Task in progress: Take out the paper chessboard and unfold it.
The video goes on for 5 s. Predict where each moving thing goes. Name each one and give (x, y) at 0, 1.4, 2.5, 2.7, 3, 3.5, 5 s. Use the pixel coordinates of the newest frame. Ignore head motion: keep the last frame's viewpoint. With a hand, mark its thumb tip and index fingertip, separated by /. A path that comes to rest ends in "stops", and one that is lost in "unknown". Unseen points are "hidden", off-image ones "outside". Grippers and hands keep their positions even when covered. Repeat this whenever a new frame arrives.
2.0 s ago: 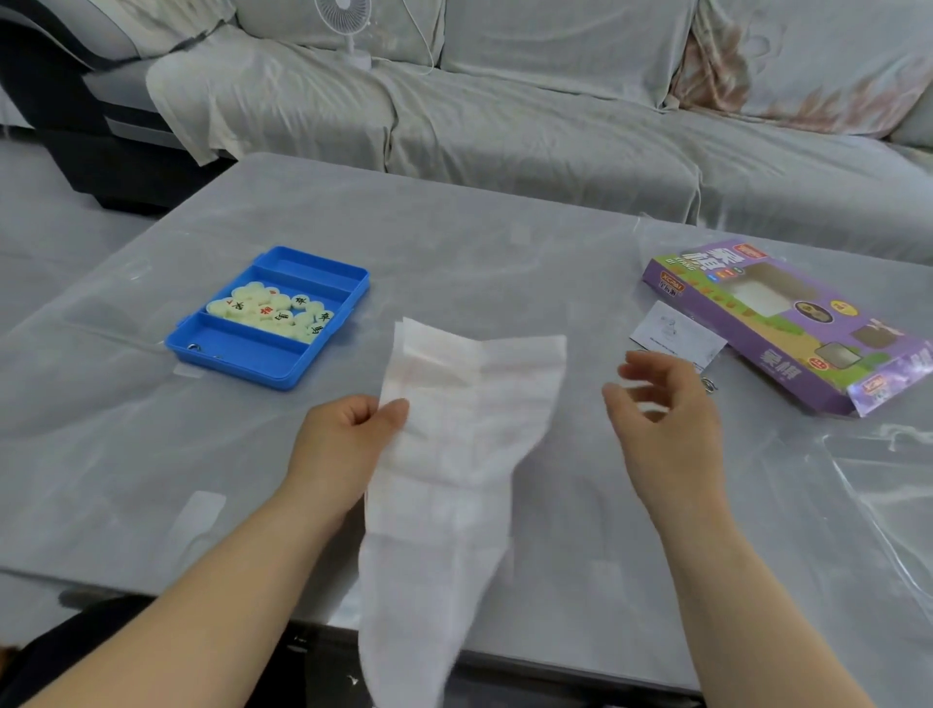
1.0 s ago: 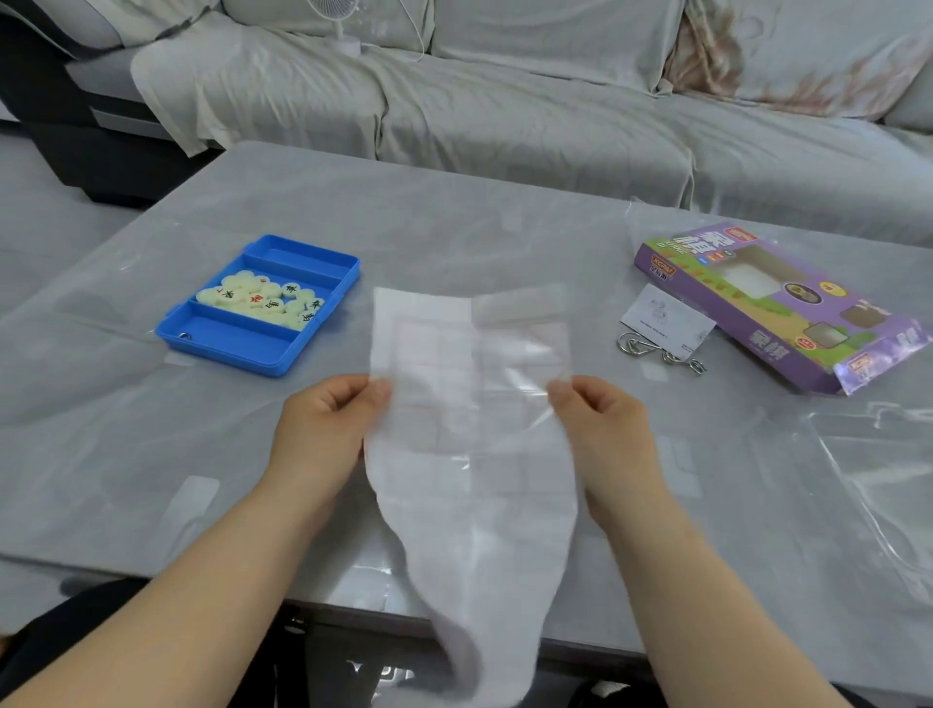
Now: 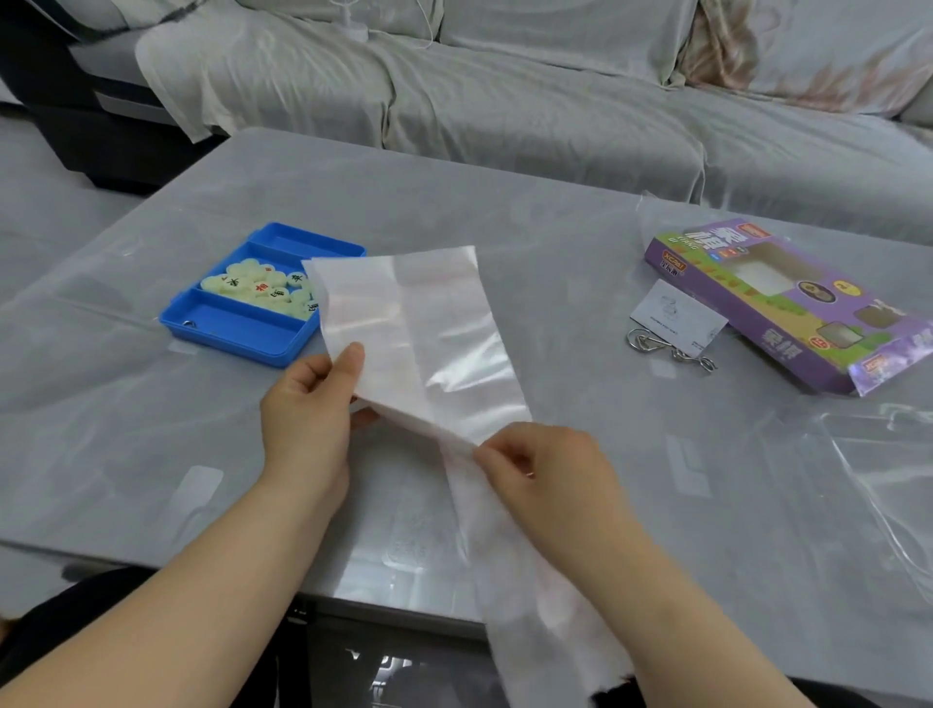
white paper chessboard with red grid: (466, 431) (476, 405) (462, 397) (450, 366) (451, 339) stops
blue plastic box with clear lid: (262, 293) (262, 293) (242, 272) (213, 255) (207, 248) stops
left hand: (356, 341)/(362, 353) (305, 366)/(318, 373) (261, 329)/(252, 311) (223, 313)/(215, 297) (249, 267)/(265, 216) (384, 353)/(368, 302) (429, 301)/(437, 263)
right hand: (474, 431)/(468, 450) (637, 379)/(640, 393) (470, 475)/(465, 384) (435, 427)/(448, 355) (438, 376)/(453, 325) (495, 367)/(524, 322) (439, 312)/(441, 287)

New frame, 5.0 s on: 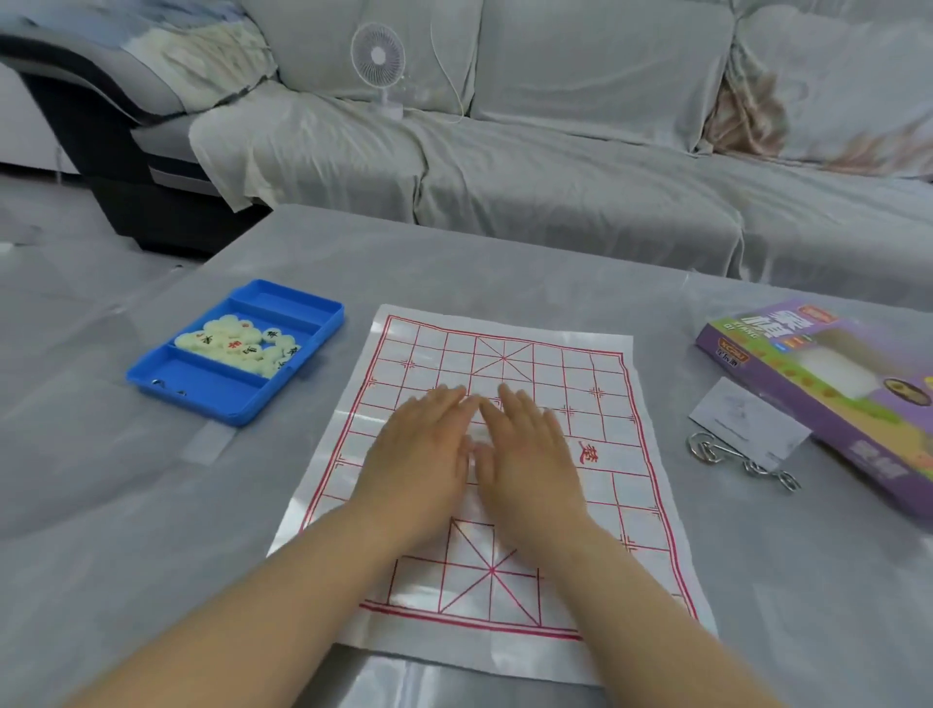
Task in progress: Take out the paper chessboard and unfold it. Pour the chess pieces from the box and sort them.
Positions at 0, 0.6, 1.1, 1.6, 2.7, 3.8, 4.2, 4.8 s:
blue plastic box with clear lid: (238, 350) (238, 350) (238, 346) (227, 327) (641, 431) (759, 604) (756, 595) (745, 578)
small twisted metal puzzle piece: (160, 384) hidden hidden hidden (546, 481) outside outside outside
left hand: (468, 412)/(477, 365) (352, 472)/(315, 399) (190, 425)/(206, 406) (244, 427)/(251, 417) (558, 509)/(594, 552) (687, 599)/(682, 532) (688, 603)/(679, 529) (681, 600)/(663, 519)
right hand: (479, 424)/(479, 386) (547, 474)/(594, 410) (478, 471)/(499, 417) (478, 471)/(497, 418) (700, 461)/(711, 444) (696, 559)/(689, 533) (753, 599)/(694, 546) (808, 546)/(808, 553)

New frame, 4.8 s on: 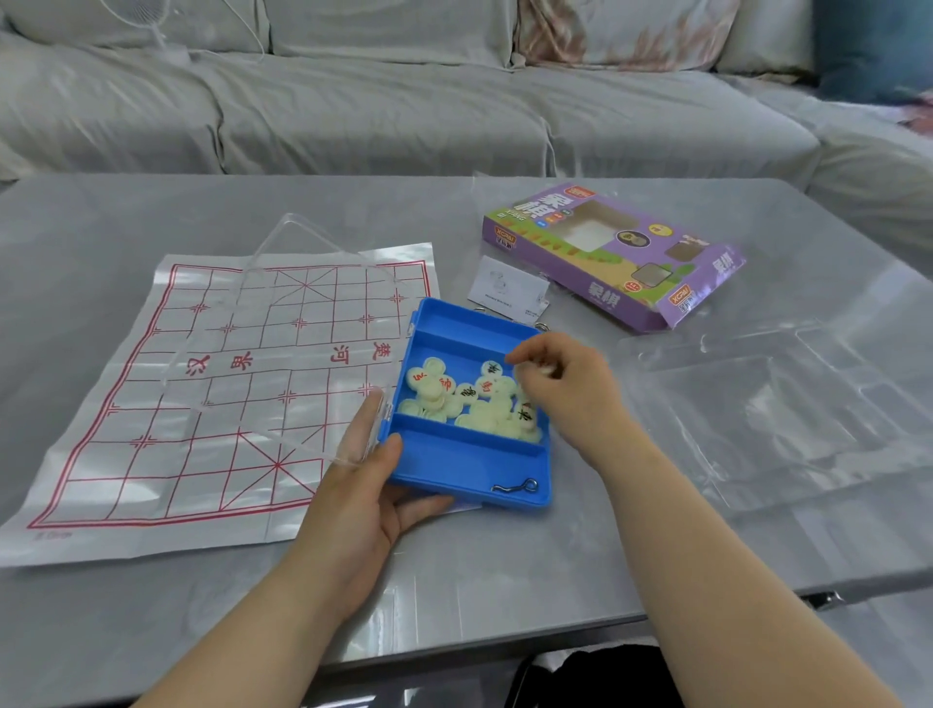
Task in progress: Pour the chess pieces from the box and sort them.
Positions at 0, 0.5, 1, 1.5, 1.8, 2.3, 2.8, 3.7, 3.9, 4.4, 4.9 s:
blue plastic box with clear lid: (469, 401) (431, 377) (452, 381) (420, 382) (425, 385) (417, 383) (456, 413) (460, 414) (445, 403) stops
small twisted metal puzzle piece: (518, 486) (482, 457) (488, 461) (582, 336) (529, 336) (541, 354) stops
round cream chess piece: (531, 371) (545, 430) stops
round cream chess piece: (548, 371) (573, 426) (565, 437) (558, 447) stops
left hand: (405, 429)/(396, 373) (370, 412)/(350, 359) (391, 411)/(369, 353) (354, 405)/(350, 358) (357, 416)/(351, 361) (352, 416)/(342, 361) (397, 451)/(385, 396) (397, 447)/(374, 384) (380, 443)/(352, 384) (389, 443)/(349, 385) (389, 441)/(355, 385)
right hand: (519, 364)/(506, 367) (560, 419)/(542, 403) (482, 433)/(476, 430) (550, 338)/(548, 348) (535, 330)/(533, 333) (647, 368)/(651, 338) (406, 411)/(404, 368) (436, 368)/(481, 390) (508, 362)/(547, 387) (463, 405)/(453, 371) (483, 398)/(472, 393)

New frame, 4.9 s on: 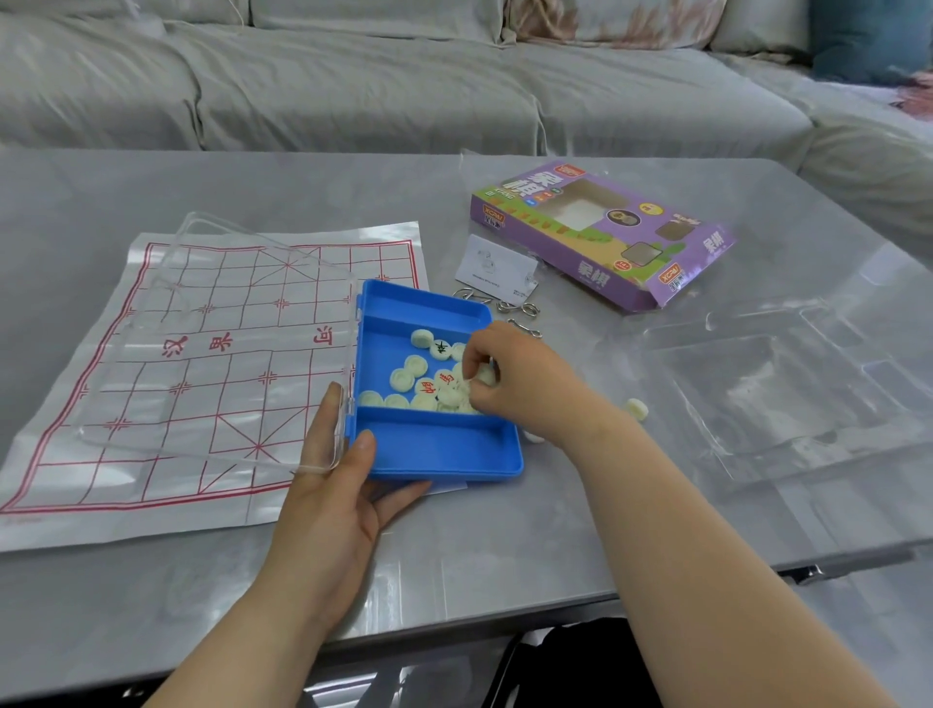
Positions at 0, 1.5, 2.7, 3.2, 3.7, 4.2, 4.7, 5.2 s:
blue plastic box with clear lid: (433, 381) (437, 377) (452, 387) (454, 390) (446, 369) (452, 368) (429, 360) (452, 369)
left hand: (371, 421)/(336, 364) (368, 401)/(348, 345) (383, 406)/(377, 351) (382, 410)/(373, 356) (376, 393)/(359, 339) (387, 388)/(373, 334) (365, 384)/(352, 330) (388, 392)/(378, 339)
right hand: (469, 378)/(459, 373) (529, 369)/(506, 364) (443, 401)/(419, 360) (449, 389)/(434, 387) (505, 363)/(490, 363) (503, 397)/(479, 391) (512, 381)/(491, 364) (462, 380)/(428, 346)

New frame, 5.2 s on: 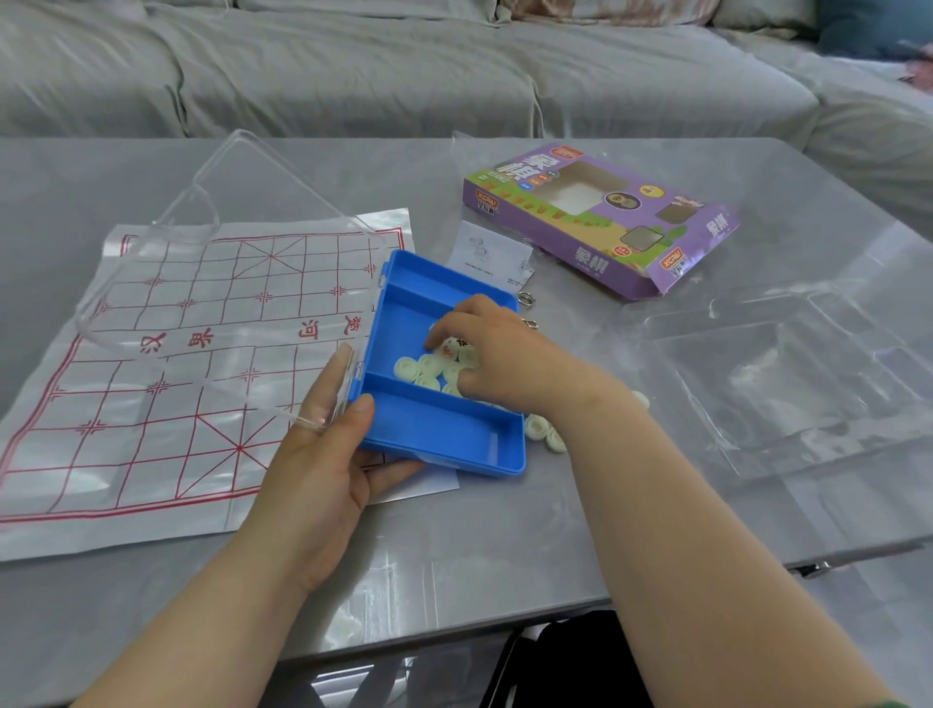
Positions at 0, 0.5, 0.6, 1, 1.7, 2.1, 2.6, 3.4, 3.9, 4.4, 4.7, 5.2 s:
blue plastic box with clear lid: (442, 363) (444, 375) (443, 374) (421, 359) (433, 355) (432, 356) (421, 357) (430, 363) (437, 366) (406, 336) (428, 339) (443, 346)
left hand: (374, 389)/(363, 333) (373, 397)/(355, 343) (372, 396)/(353, 343) (346, 387)/(331, 330) (360, 387)/(359, 325) (361, 384)/(355, 329) (349, 386)/(342, 332) (357, 387)/(351, 333) (365, 387)/(356, 330) (331, 368)/(312, 307) (361, 358)/(341, 297) (373, 357)/(362, 294)
right hand: (454, 374)/(418, 339) (459, 366)/(443, 356) (470, 360)/(452, 353) (537, 362)/(525, 360) (475, 361)/(458, 313) (481, 370)/(473, 331) (499, 353)/(504, 330) (435, 366)/(403, 334) (447, 353)/(438, 342) (527, 363)/(508, 354) (470, 344)/(446, 307) (448, 358)/(418, 349)

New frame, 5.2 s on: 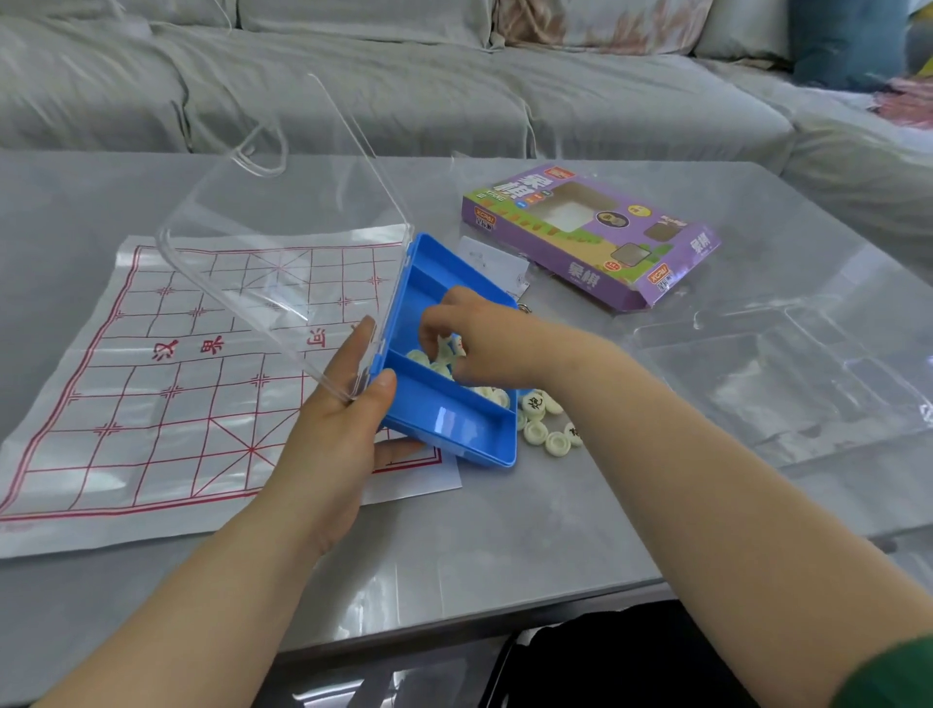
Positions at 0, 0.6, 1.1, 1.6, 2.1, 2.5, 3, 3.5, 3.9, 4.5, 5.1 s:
blue plastic box with clear lid: (449, 352) (445, 343) (432, 331) (505, 333) (613, 323) (557, 325) (498, 332) (463, 333) (462, 334) (443, 366) (444, 318)
round cream chess piece with red character: hidden hidden hidden hidden hidden (613, 546) (613, 546) (609, 526) (603, 487) (603, 487) hidden
left hand: (383, 362)/(374, 303) (385, 350)/(371, 285) (368, 305)/(363, 258) (497, 307)/(493, 251) (598, 359)/(639, 306) (525, 314)/(537, 258) (449, 301)/(466, 248) (370, 296)/(386, 252) (368, 291)/(390, 259) (344, 282)/(361, 265) (372, 218)/(393, 188)
right hand: (451, 365)/(423, 355) (447, 355)/(408, 346) (496, 321)/(475, 298) (524, 323)/(504, 307) (583, 333)/(561, 322) (593, 341)/(569, 321) (598, 350)/(584, 314) (581, 526)/(557, 472) (542, 399)/(518, 363) (492, 316)/(436, 297) (487, 358)/(447, 338)

